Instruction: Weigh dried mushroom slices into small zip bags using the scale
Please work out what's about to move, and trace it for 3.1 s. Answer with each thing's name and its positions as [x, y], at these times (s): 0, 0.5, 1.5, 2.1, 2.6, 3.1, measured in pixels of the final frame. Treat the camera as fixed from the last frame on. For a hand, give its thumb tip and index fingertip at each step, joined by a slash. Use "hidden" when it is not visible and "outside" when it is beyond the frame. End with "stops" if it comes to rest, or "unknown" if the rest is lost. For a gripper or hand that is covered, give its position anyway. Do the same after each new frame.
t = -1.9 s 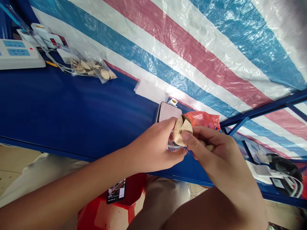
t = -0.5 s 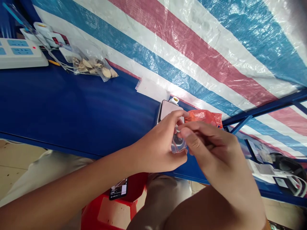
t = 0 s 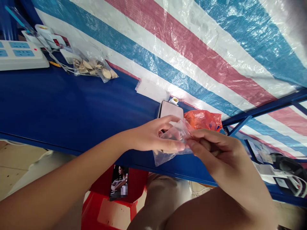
small clear zip bag: [172, 141] [181, 131] [188, 121] [181, 116] [176, 116] [176, 116]
handful of dried mushroom slices: [170, 144] [174, 135] [175, 127] [174, 112] stops
left hand: [185, 152]/[185, 127] [178, 133]/[173, 123] [175, 117]/[177, 118] [152, 89]/[151, 90] [156, 94]/[155, 97] [157, 96]/[155, 98]
right hand: [188, 141]/[185, 144] [204, 127]/[204, 128] [208, 123]/[207, 123] [198, 125]/[196, 126] outside [114, 201]/[122, 169]

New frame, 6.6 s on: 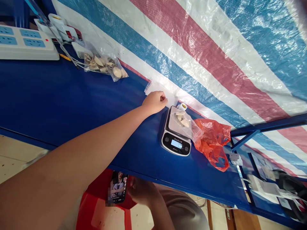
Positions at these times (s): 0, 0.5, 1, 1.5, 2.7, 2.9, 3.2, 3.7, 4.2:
small clear zip bag: [186, 124] [186, 124] [186, 124] [183, 124] [182, 123] [184, 123] [186, 126] [183, 120] [160, 92]
handful of dried mushroom slices: [183, 120] [183, 120] [183, 120] [183, 121] [183, 121] [183, 121] [185, 124] [180, 119] [150, 102]
left hand: [165, 101]/[164, 103] [167, 101]/[165, 103] [168, 101]/[168, 103] [169, 102]/[167, 104] [172, 101]/[170, 103] [183, 110]/[178, 109] [175, 122]/[182, 120] [175, 107]/[179, 107] [161, 76]/[164, 74]

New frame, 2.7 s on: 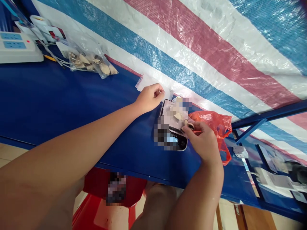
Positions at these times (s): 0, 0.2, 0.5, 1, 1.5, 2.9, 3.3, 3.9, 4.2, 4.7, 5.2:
small clear zip bag: [176, 116] [177, 115] [180, 118] [175, 112] [144, 83] [93, 83] [93, 83] [112, 83] [144, 99] [183, 131] [175, 130]
handful of dried mushroom slices: [177, 114] [176, 114] [179, 117] [173, 112] [139, 96] [106, 109] [151, 112] [164, 109] [171, 107] [193, 129] [188, 124]
left hand: [164, 94]/[162, 96] [175, 102]/[171, 102] [169, 115]/[175, 113] [166, 100]/[171, 99] [147, 66]/[149, 63] [117, 111]/[115, 109] [151, 114]/[151, 91] [123, 98]/[120, 75] [149, 112]/[149, 85] [176, 135]/[190, 113] [174, 139]/[182, 112]
right hand: [184, 126]/[188, 127] [185, 125]/[188, 127] [194, 124]/[195, 126] [188, 123]/[189, 125] [153, 114]/[156, 110] [142, 115]/[145, 120] [154, 109]/[154, 114] [169, 105]/[166, 115] [181, 105]/[173, 111] [179, 123]/[175, 130] [191, 119]/[188, 116]

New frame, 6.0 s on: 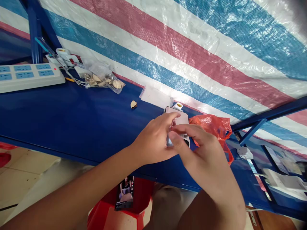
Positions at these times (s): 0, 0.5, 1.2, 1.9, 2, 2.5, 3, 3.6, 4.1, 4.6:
small clear zip bag: [171, 135] [181, 128] [181, 131] [173, 126] [173, 126] [172, 127] [172, 125] [166, 133] [171, 139] [175, 144]
handful of dried mushroom slices: [175, 131] [170, 135] [170, 135] [158, 133] [158, 133] [160, 125] [164, 127] [163, 136] [164, 136] [164, 142]
left hand: [181, 145]/[184, 116] [170, 130]/[168, 121] [178, 137]/[176, 130] [174, 119]/[173, 128] [172, 114]/[172, 126] [173, 115]/[169, 124] [170, 112]/[170, 124] [171, 116]/[167, 132] [171, 116]/[165, 133] [177, 127]/[175, 138]
right hand: [173, 132]/[169, 135] [204, 119]/[200, 121] [209, 116]/[207, 118] [201, 116]/[195, 121] [200, 116]/[193, 121] [209, 117]/[201, 122] [189, 120]/[194, 112] [185, 123]/[184, 118] [174, 132]/[177, 140] [179, 136]/[177, 135]

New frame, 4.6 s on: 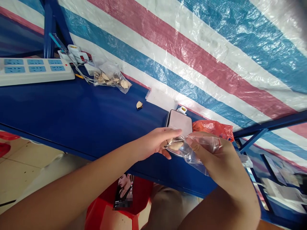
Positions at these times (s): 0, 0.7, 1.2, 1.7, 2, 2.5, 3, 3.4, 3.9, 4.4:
small clear zip bag: [191, 148] [188, 127] [190, 130] [190, 130] [190, 130] [189, 121] [118, 83] stops
handful of dried mushroom slices: [176, 145] [182, 123] [184, 126] [184, 126] [184, 126] [182, 124] [117, 88] stops
single dried mushroom piece: [139, 105] [139, 105] [139, 105] [139, 105] [139, 105] [139, 105] [139, 105] [153, 113] [179, 130] [228, 160]
left hand: [185, 131]/[181, 142] [166, 114]/[162, 113] [164, 113]/[161, 113] [162, 109]/[143, 118] [144, 93]/[129, 100] [118, 76]/[108, 83] [90, 64]/[80, 72] [96, 68]/[88, 69] [162, 96]/[160, 92] [192, 109]/[198, 95]
right hand: [187, 140]/[184, 138] [201, 129]/[206, 131] [229, 136]/[239, 153] [224, 133]/[228, 143] [205, 133]/[207, 141] [205, 115]/[214, 109] [136, 58]/[129, 45] [134, 105]/[135, 103] [175, 116]/[180, 118] [237, 130]/[232, 133]

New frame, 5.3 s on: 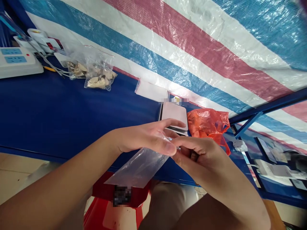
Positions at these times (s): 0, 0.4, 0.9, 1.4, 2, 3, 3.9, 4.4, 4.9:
single dried mushroom piece: hidden hidden [220, 195] [226, 227] hidden hidden hidden hidden hidden
small clear zip bag: [141, 165] [150, 162] [166, 163] [175, 166] [161, 179] [165, 181] [158, 158] [153, 146] [151, 146]
left hand: [176, 152]/[186, 129] [185, 145]/[188, 136] [200, 185]/[198, 143] [211, 197]/[208, 150] [204, 179]/[199, 153] [197, 176]/[196, 151] [175, 132]/[180, 120] [166, 117]/[169, 113] [165, 114]/[165, 112]
right hand: [169, 151]/[162, 155] [175, 147]/[168, 147] [196, 152]/[180, 148] [192, 168]/[170, 162] [186, 169]/[178, 186] [172, 166]/[181, 190] [238, 137]/[234, 147] [219, 117]/[220, 123] [216, 127]/[214, 125]

